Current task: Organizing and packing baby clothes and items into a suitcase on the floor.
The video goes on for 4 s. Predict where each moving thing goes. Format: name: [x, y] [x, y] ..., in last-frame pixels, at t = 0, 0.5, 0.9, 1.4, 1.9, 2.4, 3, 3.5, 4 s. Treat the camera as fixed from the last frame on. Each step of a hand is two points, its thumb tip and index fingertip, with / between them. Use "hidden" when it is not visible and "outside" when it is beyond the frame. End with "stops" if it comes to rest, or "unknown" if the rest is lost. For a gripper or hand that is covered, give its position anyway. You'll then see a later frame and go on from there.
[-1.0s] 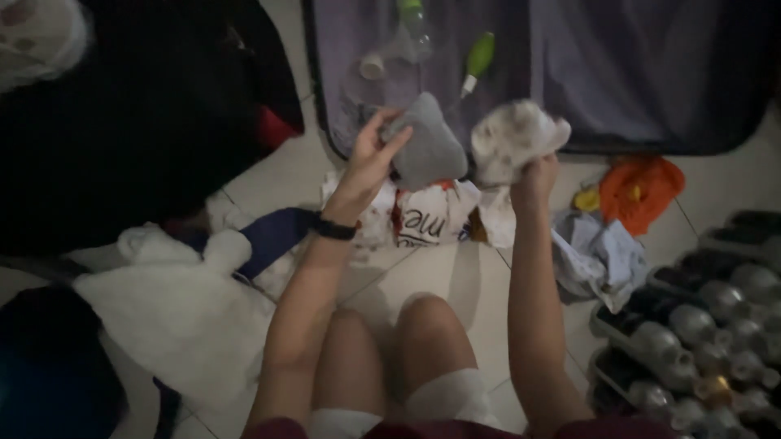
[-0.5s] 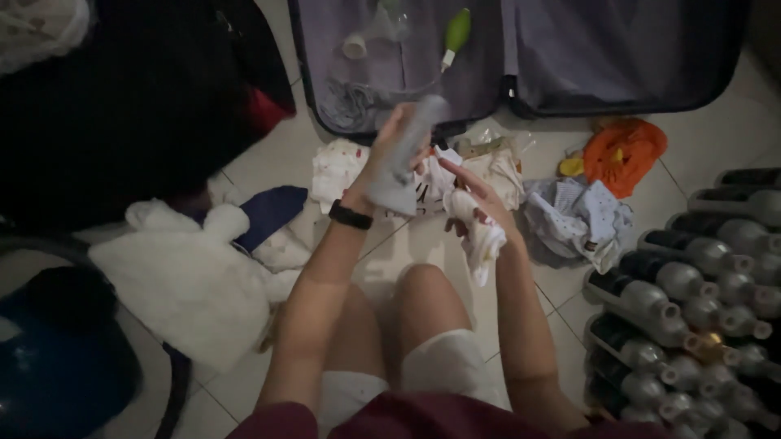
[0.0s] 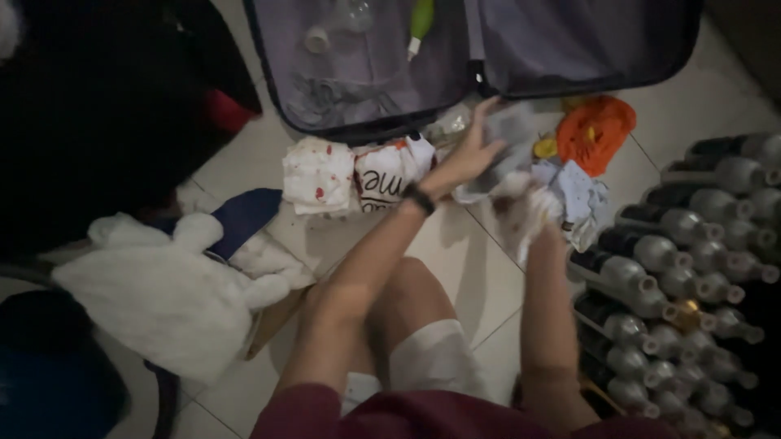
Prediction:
folded gray cloth: [510, 137] [613, 124] [602, 133] stops
white patterned baby cloth: [527, 210] [602, 180] [489, 131] [326, 176] [312, 183] stops
crumpled gray baby garment: [322, 100] [322, 100] [322, 100] [322, 100] [327, 114] [451, 89] [546, 205] [567, 206] [567, 206]
breast pump with green bulb and tube: [421, 19] [421, 19] [421, 19] [421, 19] [421, 19] [421, 19] [421, 19] [421, 19] [423, 39]
left hand: [504, 142]/[496, 96] [609, 149]/[602, 111] [489, 116]/[475, 98] [312, 170]/[281, 154] [302, 144]/[269, 125] [370, 126]/[356, 96] [529, 237]/[528, 205] [403, 104]/[400, 90] [363, 82]/[366, 77]
right hand: [494, 177]/[477, 180] [621, 161]/[606, 159] [522, 124]/[511, 116] [338, 176]/[332, 147] [332, 109]/[326, 91] [496, 95]/[476, 81] [553, 198]/[594, 186] [562, 172]/[579, 164] [423, 76]/[441, 59]

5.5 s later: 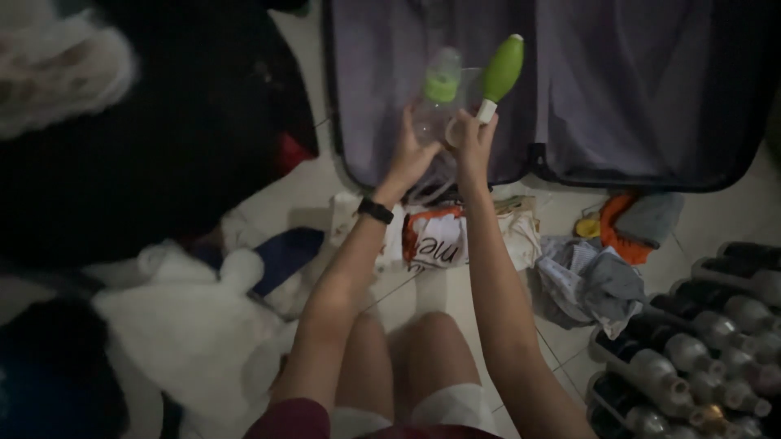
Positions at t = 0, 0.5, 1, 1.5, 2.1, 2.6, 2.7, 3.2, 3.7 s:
clear baby bottle with green ring: [437, 102] [301, 206] [114, 322] [38, 333] [102, 303] [110, 274] [104, 283] [104, 283] hidden
breast pump with green bulb and tube: [502, 71] [324, 165] [154, 234] [100, 278] [127, 274] [99, 272] [99, 272] hidden hidden
left hand: [443, 138]/[419, 96] [331, 232]/[277, 209] [156, 326]/[117, 300] [73, 328]/[53, 322] [110, 295]/[106, 285] [160, 277]/[120, 272] [159, 280]/[125, 275] [213, 271]/[168, 256] [364, 215]/[326, 202]
right hand: [466, 115]/[477, 105] [335, 207]/[338, 188] [189, 266]/[197, 239] [105, 285]/[117, 289] [138, 264]/[153, 243] [139, 273]/[138, 250] [139, 276]/[134, 254] [214, 267]/[215, 236] [444, 231]/[462, 227]

